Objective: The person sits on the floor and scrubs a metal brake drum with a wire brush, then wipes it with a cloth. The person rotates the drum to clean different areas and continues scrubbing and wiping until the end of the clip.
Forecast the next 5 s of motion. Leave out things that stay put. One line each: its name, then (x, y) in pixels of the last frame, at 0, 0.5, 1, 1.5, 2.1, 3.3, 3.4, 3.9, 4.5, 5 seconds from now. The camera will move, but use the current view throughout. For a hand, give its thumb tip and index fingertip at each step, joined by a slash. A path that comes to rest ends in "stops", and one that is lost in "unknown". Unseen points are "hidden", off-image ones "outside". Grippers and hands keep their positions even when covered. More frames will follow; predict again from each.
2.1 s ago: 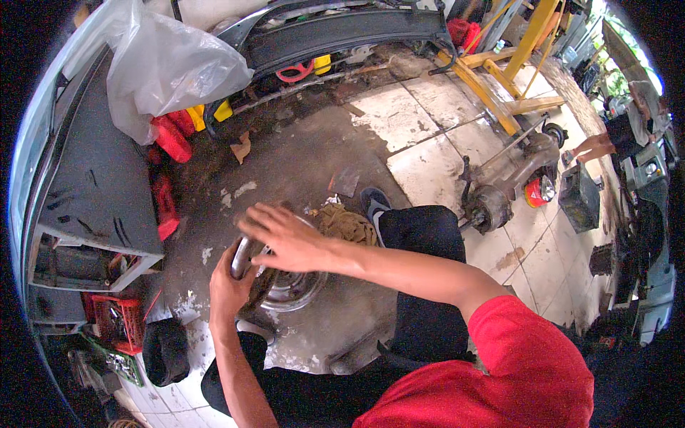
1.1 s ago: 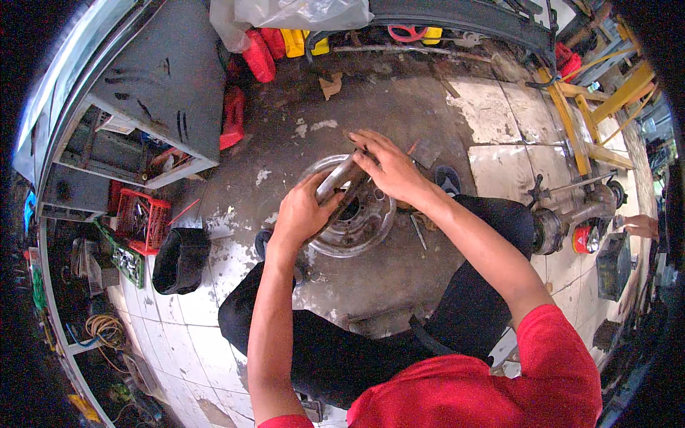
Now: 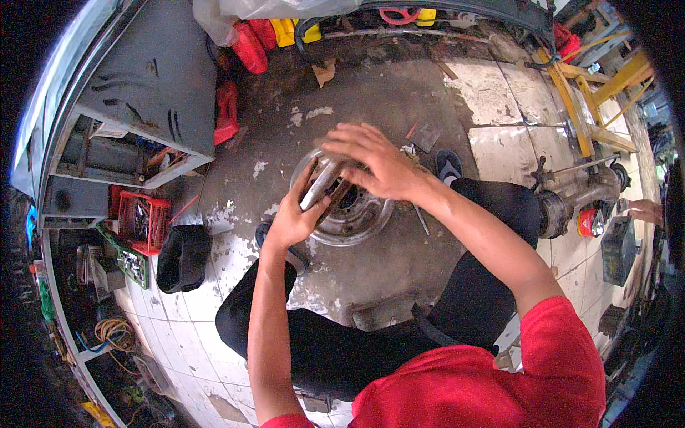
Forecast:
metal wheel rim (drum): (326, 187) (330, 179) (331, 174) (333, 172) (323, 180) (334, 170) (328, 178) (328, 188) (330, 182) (334, 180)
brown sandpaper piece: (322, 143) (318, 145) (326, 133) (345, 124) (330, 139) (364, 123) (340, 131) (323, 147) (333, 129) (339, 125)
left hand: (328, 198)/(313, 163) (333, 185)/(325, 167) (338, 180)/(330, 164) (337, 181)/(330, 160) (330, 186)/(322, 164) (333, 183)/(328, 164) (332, 183)/(327, 161) (335, 192)/(332, 168) (328, 200)/(323, 169) (335, 195)/(328, 173)
right hand: (340, 176)/(326, 144) (340, 187)/(327, 146) (340, 175)/(330, 137) (338, 177)/(346, 128) (335, 192)/(327, 149) (353, 151)/(362, 122) (338, 183)/(339, 139) (331, 200)/(325, 156) (338, 174)/(335, 137) (339, 169)/(339, 132)

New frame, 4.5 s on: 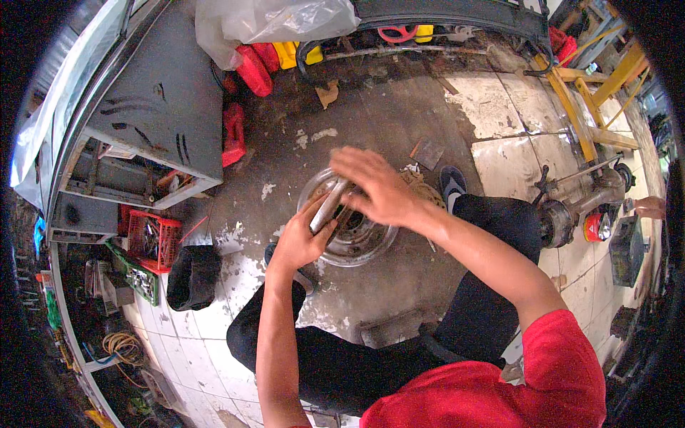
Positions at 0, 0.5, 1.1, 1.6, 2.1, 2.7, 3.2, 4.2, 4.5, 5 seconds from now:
metal wheel rim (drum): (334, 207) (338, 204) (340, 198) (330, 210) (330, 204) (326, 210) (334, 210) (328, 216) (325, 208) (323, 216)
brown sandpaper piece: (335, 155) (340, 151) hidden hidden (343, 145) (330, 152) (326, 160) (316, 175) (325, 156) (312, 177)
left hand: (333, 224)/(327, 194) (340, 219)/(332, 197) (338, 208)/(325, 191) (325, 220)/(317, 209) (322, 199)/(306, 188) (322, 203)/(309, 179) (308, 196)/(304, 178) (319, 215)/(300, 187) (321, 215)/(302, 183) (320, 221)/(302, 188)
right hand: (341, 199)/(337, 162) (342, 194)/(341, 157) (331, 203)/(335, 157) (333, 195)/(337, 157) (342, 172)/(342, 143) (335, 199)/(330, 157) (333, 193)/(336, 151) (329, 234)/(312, 190) (328, 204)/(324, 164) (326, 232)/(311, 190)

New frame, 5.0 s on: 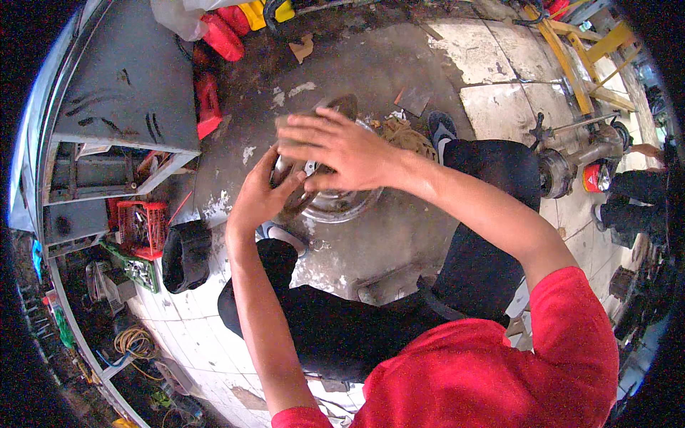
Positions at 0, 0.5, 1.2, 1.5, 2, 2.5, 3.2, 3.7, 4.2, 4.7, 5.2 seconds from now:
metal wheel rim (drum): (303, 169) (313, 160) (315, 164) (319, 158) (318, 159) (312, 166) (324, 143) (314, 156) (308, 163) (316, 152) (315, 151)
brown sandpaper piece: (284, 127) (306, 96) (316, 97) (320, 97) (326, 98) (330, 95) (336, 91) (315, 109) (292, 130) (312, 97) (316, 94)
left hand: (299, 175)/(278, 142) (310, 169)/(291, 133) (314, 165)/(298, 138) (315, 163)/(299, 136) (310, 161)/(298, 137) (310, 167)/(300, 141) (316, 154)/(300, 127) (323, 159)/(308, 132) (317, 163)/(301, 134) (313, 158)/(300, 131) (314, 157)/(298, 130)
right hand: (305, 186)/(284, 142) (315, 147)/(302, 104) (314, 138)/(308, 113) (331, 93)/(324, 96) (323, 107)/(320, 101) (310, 123)/(317, 119) (324, 106)/(326, 98) (317, 144)/(310, 121) (317, 160)/(300, 129) (325, 118)/(315, 93) (320, 128)/(319, 90)

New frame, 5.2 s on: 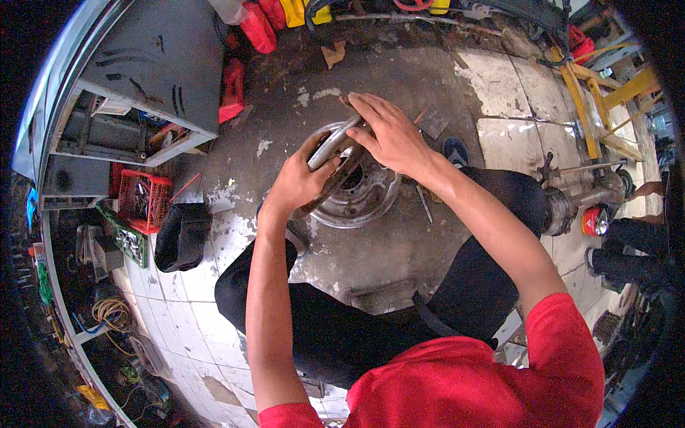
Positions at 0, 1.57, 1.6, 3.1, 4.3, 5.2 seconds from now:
metal wheel rim (drum): (335, 155) (333, 179) (334, 178) (338, 169) (335, 160) (350, 144)
brown sandpaper piece: (347, 101) hidden hidden hidden (334, 112) (369, 93)
left hand: (334, 161)/(321, 132) (331, 163)/(312, 143) (335, 163)/(315, 142) (338, 154)/(321, 120) (342, 147)/(330, 122) (349, 147)/(332, 121)
right hand: (346, 134)/(350, 98) (322, 157)/(334, 124) (324, 155)/(336, 123) (342, 143)/(339, 115) (345, 135)/(348, 103) (365, 109)/(371, 89)

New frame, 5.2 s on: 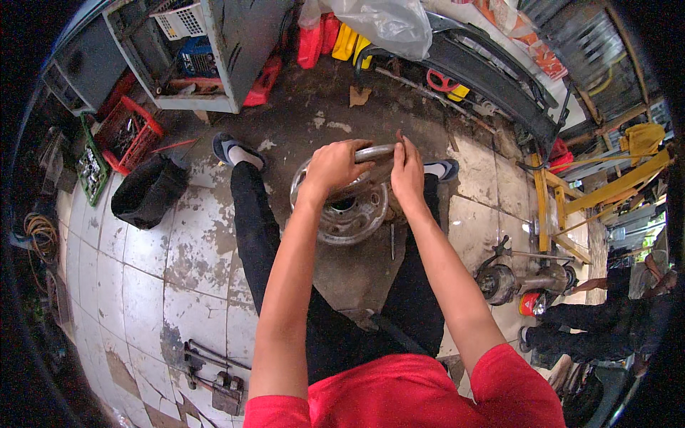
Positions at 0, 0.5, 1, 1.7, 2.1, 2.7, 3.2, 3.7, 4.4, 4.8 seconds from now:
metal wheel rim (drum): (369, 167) (350, 182) (350, 183) (342, 176) (348, 177) (349, 176) (336, 180) (350, 179) (359, 183) (349, 182)
brown sandpaper piece: (399, 136) (389, 144) (385, 148) (368, 145) (382, 146) (381, 143) (355, 151) (395, 145) (407, 155) (389, 144)
left hand: (373, 167)/(366, 143) (336, 190)/(316, 164) (335, 194)/(319, 175) (330, 187)/(309, 170) (329, 190)/(310, 174) (326, 188)/(307, 175) (323, 189)/(305, 177) (329, 192)/(310, 177) (326, 197)/(310, 181) (327, 196)/(312, 186)
right hand: (393, 146)/(400, 134) (379, 169)/(393, 146) (389, 157)/(386, 145) (371, 150)/(370, 141) (394, 142)/(386, 140) (390, 143)/(382, 142) (356, 160)/(359, 150) (386, 147)/(393, 146) (402, 153)/(405, 157) (386, 145)/(387, 141)

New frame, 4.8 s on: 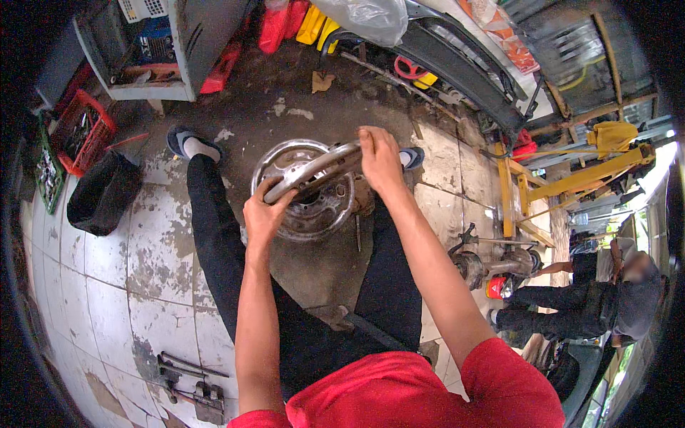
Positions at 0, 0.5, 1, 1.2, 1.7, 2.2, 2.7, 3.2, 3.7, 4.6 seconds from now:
metal wheel rim (drum): (316, 174) (295, 180) (302, 174) (313, 169) (302, 175) (309, 175) (303, 177) (305, 177) (314, 174) (306, 180)
brown sandpaper piece: (362, 134) (325, 143) (329, 133) (360, 127) (335, 134) (354, 136) (343, 136) (341, 140) (353, 138) (352, 139)
right hand: (359, 135)/(359, 130) (300, 179)/(308, 154) (314, 176)/(323, 142) (342, 143)/(356, 122) (314, 178)/(325, 142) (331, 160)/(342, 134) (325, 158)/(336, 136) (332, 155)/(338, 138) (337, 166)/(349, 140) (337, 155)/(349, 135)

